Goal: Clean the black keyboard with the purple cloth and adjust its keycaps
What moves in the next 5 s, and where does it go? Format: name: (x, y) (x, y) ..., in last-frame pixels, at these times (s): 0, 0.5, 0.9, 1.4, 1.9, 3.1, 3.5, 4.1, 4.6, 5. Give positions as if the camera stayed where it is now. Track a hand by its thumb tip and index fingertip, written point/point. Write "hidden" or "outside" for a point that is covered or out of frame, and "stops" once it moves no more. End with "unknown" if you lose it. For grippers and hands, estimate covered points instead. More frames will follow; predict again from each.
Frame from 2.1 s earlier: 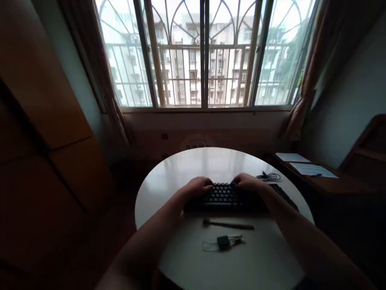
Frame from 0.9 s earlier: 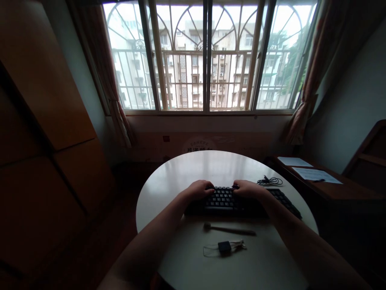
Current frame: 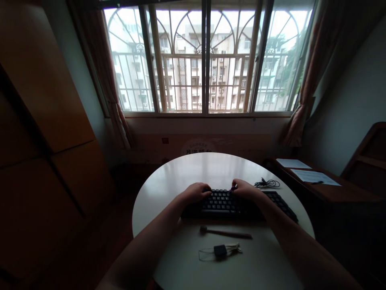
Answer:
right hand: (233, 193)/(232, 188) (234, 192)/(233, 186) (236, 188)/(237, 186) (232, 184)/(236, 184) (233, 192)/(233, 192) (234, 196)/(233, 196) (233, 197)/(228, 197) (236, 192)/(235, 193) (237, 196)/(234, 196) (239, 196)/(237, 196)

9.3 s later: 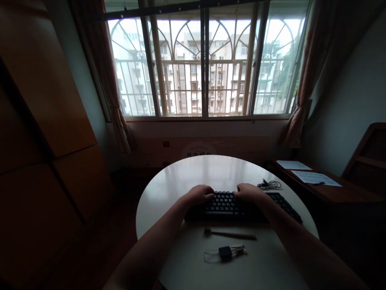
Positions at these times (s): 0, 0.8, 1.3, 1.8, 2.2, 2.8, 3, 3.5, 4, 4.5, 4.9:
dark purple cloth: (237, 193) (240, 192) (243, 191) (249, 193) (245, 192) (251, 193) (252, 191) (250, 192) (249, 191) (249, 192) (250, 188)
right hand: (236, 195)/(238, 195) (239, 197)/(241, 196) (242, 197)/(244, 196) (251, 197)/(252, 196) (243, 198)/(246, 197) (252, 197)/(254, 196) (250, 190)/(253, 192) (253, 197)/(248, 195) (252, 198)/(240, 190) (252, 199)/(241, 192) (252, 191)/(243, 187)

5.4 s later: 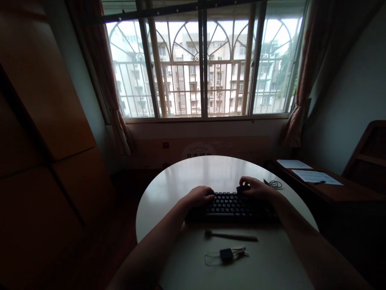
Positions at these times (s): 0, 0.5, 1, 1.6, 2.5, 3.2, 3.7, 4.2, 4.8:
dark purple cloth: (243, 189) (242, 192) (249, 192) (246, 194) (249, 193) (253, 184) (256, 181) (258, 186) (256, 190)
right hand: (242, 193)/(241, 187) (246, 200)/(241, 196) (251, 197)/(251, 198) (247, 198)/(242, 198) (252, 198)/(252, 198) (254, 174)/(254, 177) (259, 171)/(257, 171) (261, 175)/(256, 169) (259, 186)/(245, 174)

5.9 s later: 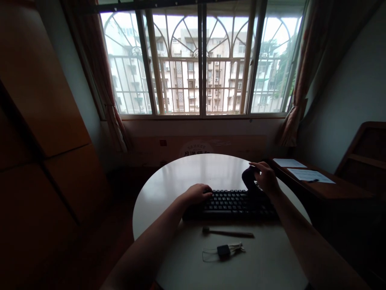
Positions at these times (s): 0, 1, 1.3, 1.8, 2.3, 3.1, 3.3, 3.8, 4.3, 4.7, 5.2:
dark purple cloth: (250, 180) (296, 204) (265, 195) (259, 199) (251, 195) stops
right hand: (255, 170)/(249, 164) (288, 180)/(285, 183) (260, 192)/(260, 191) (252, 193)/(250, 189) (249, 195)/(242, 188) (248, 195)/(241, 191) (249, 196)/(241, 192) (247, 195)/(240, 190) (247, 196)/(240, 191) (247, 194)/(239, 191) (248, 191)/(240, 190)

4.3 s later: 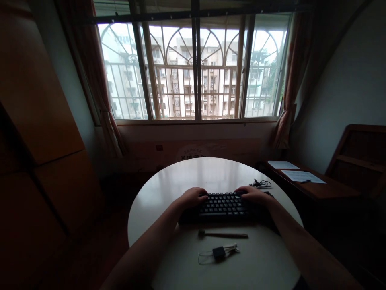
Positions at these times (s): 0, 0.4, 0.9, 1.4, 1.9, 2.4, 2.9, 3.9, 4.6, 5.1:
right hand: (242, 198)/(235, 193) (242, 196)/(235, 193) (243, 194)/(235, 193) (244, 193)/(238, 187) (246, 195)/(245, 195) (247, 197)/(246, 196) (247, 198)/(244, 197) (247, 196)/(245, 196) (247, 195)/(245, 196) (246, 197)/(245, 199)

